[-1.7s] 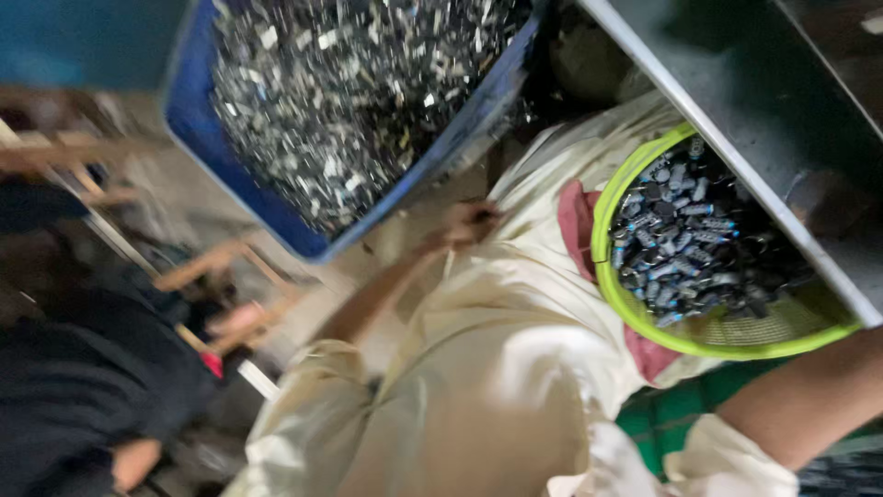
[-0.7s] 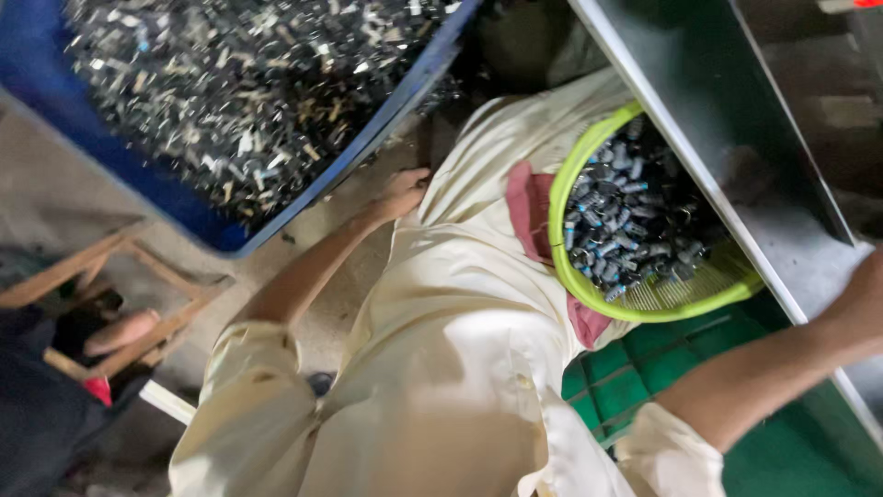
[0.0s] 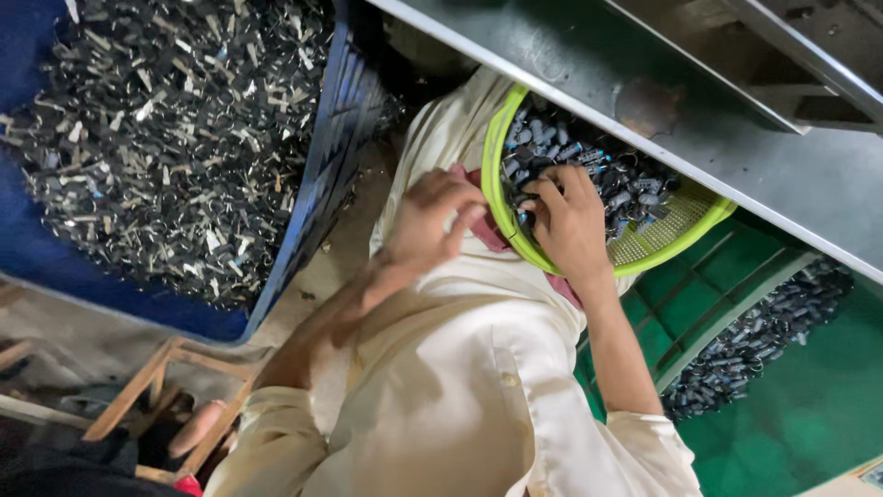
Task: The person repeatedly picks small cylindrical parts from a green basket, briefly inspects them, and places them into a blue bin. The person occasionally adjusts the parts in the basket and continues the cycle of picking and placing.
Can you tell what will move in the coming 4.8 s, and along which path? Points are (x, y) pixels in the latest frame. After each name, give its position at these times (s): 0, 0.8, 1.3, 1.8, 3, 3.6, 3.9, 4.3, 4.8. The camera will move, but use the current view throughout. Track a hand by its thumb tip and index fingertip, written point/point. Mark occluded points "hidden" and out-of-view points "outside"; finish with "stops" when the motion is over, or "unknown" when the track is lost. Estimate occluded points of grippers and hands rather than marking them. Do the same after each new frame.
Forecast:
small grey-blue cylindrical part: hidden (565, 192) outside hidden hidden hidden hidden hidden hidden
small grey-blue cylindrical part: hidden hidden hidden hidden (582, 187) (558, 198) (684, 142) outside hidden
bunch of black metal clips: hidden (517, 242) (493, 210) (498, 190) hidden (507, 193) (511, 171) (496, 178) (498, 186)
left hand: (478, 206)/(476, 197) (515, 216)/(532, 214) (520, 211)/(519, 208) (524, 206)/(519, 191) (550, 199)/(554, 176) (533, 201)/(536, 191) (503, 186)/(509, 166) (499, 191)/(504, 177) (519, 194)/(522, 180)
right hand: (532, 204)/(530, 187) (565, 197)/(583, 188) outside (538, 196)/(543, 172) (587, 192)/(592, 174) (566, 202)/(586, 192) (699, 143)/(735, 157) (774, 44)/(772, 14) (550, 198)/(568, 195)

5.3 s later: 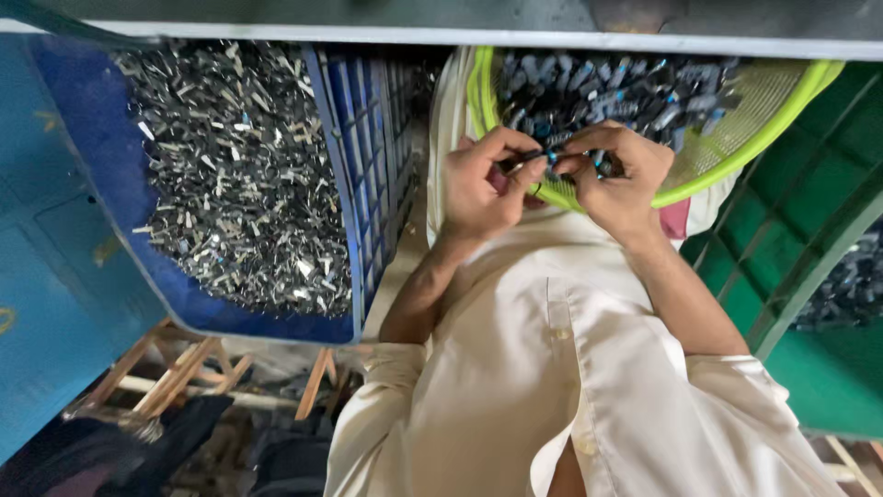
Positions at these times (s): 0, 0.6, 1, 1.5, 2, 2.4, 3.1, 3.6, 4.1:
small grey-blue cylindrical part: hidden hidden hidden hidden (563, 136) (581, 149) hidden hidden hidden
left hand: (538, 160)/(530, 151) (542, 153)/(521, 157) (356, 143)/(338, 111) (501, 113)/(495, 106) (554, 142)/(540, 121) (547, 165)/(567, 150) (502, 171)/(502, 157) (506, 172)/(507, 163) (557, 157)/(548, 138)
right hand: (571, 146)/(575, 141) (525, 68)/(549, 58) (562, 83)/(559, 64) (535, 70)/(550, 49) (611, 138)/(598, 139) (578, 151)/(616, 135) outside (600, 131)/(599, 95) (590, 133)/(616, 118)

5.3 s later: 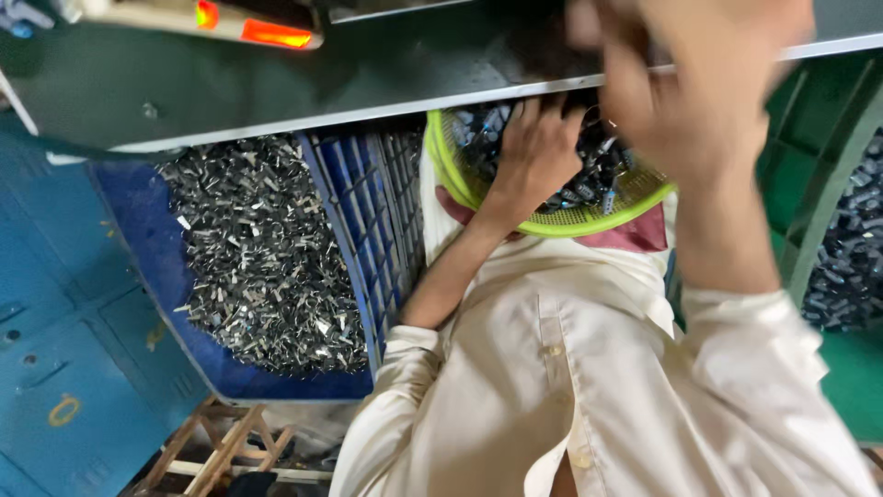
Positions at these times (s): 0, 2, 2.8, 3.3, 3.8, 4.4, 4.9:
bunch of black metal clips: hidden hidden hidden hidden hidden (494, 224) (494, 191)
left hand: (569, 136)/(584, 107) (476, 200)/(493, 211) (471, 270)/(462, 247) (506, 201)/(503, 189) (502, 193)/(497, 172) (519, 204)/(516, 199) (494, 191)/(499, 188)
right hand: (640, 64)/(630, 69) (576, 139)/(593, 68) (548, 169)/(576, 147) (600, 53)/(613, 60) (551, 180)/(539, 166) (555, 161)/(590, 144) unknown

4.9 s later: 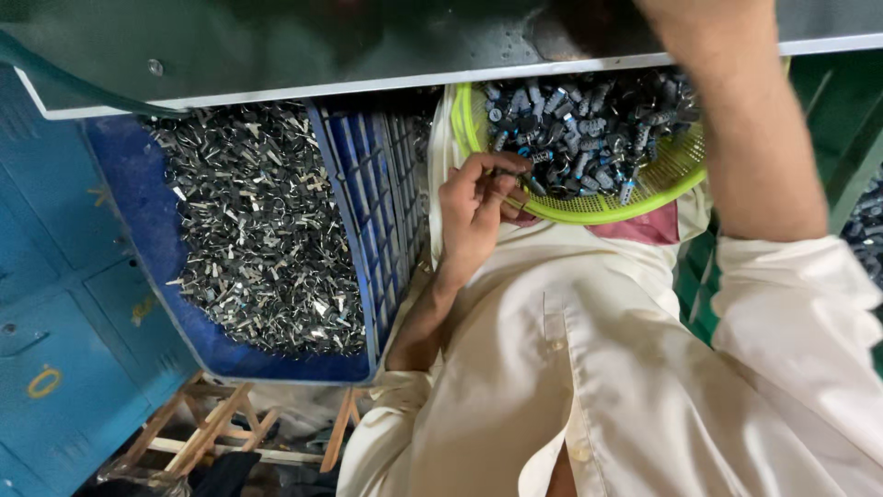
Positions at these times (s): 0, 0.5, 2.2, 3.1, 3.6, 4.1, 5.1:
small grey-blue cylindrical part: hidden hidden hidden hidden (592, 138) outside hidden
bunch of black metal clips: (508, 175) (495, 204) hidden hidden hidden hidden hidden
left hand: (508, 176)/(514, 173) (518, 205)/(520, 212) (586, 156)/(591, 142) (531, 194)/(520, 159) (541, 179)/(538, 173) (473, 193)/(500, 190) (512, 180)/(522, 165)

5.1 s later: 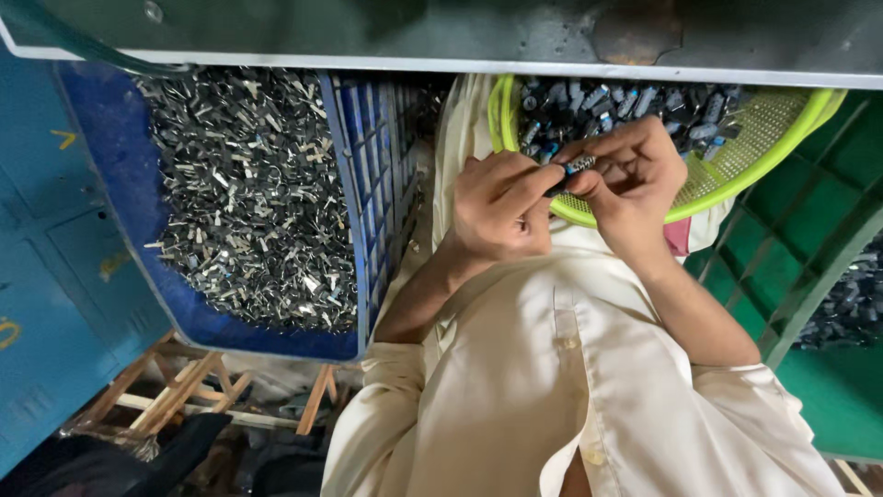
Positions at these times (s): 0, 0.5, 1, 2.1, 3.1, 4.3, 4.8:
left hand: (540, 183)/(556, 169) (535, 186)/(540, 163) (557, 134)/(555, 128) (532, 152)/(525, 140) (545, 183)/(527, 164) (505, 185)/(515, 180) (595, 157)/(587, 143)

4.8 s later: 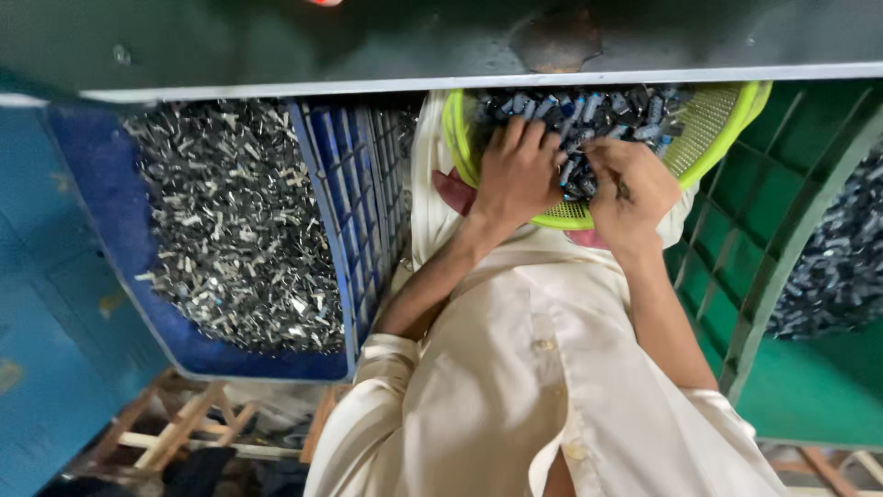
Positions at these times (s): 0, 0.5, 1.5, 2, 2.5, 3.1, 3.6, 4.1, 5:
small grey-blue cylindrical part: hidden (556, 171) outside hidden hidden hidden hidden hidden hidden
bunch of black metal clips: hidden hidden (484, 191) (482, 189) (480, 186) (458, 214) hidden hidden hidden
left hand: (556, 163)/(547, 150) (545, 184)/(539, 160) (490, 192)/(494, 183) (458, 223)/(474, 219) (511, 182)/(504, 170) (479, 220)/(475, 212) (519, 193)/(515, 184) (544, 137)/(538, 131) (538, 199)/(534, 186)
right hand: (599, 153)/(593, 144) (569, 177)/(573, 160) outside outside (559, 171)/(571, 156) (548, 163)/(574, 150) (630, 12)/(641, 13) (620, 43)/(631, 51) (562, 172)/(603, 159)

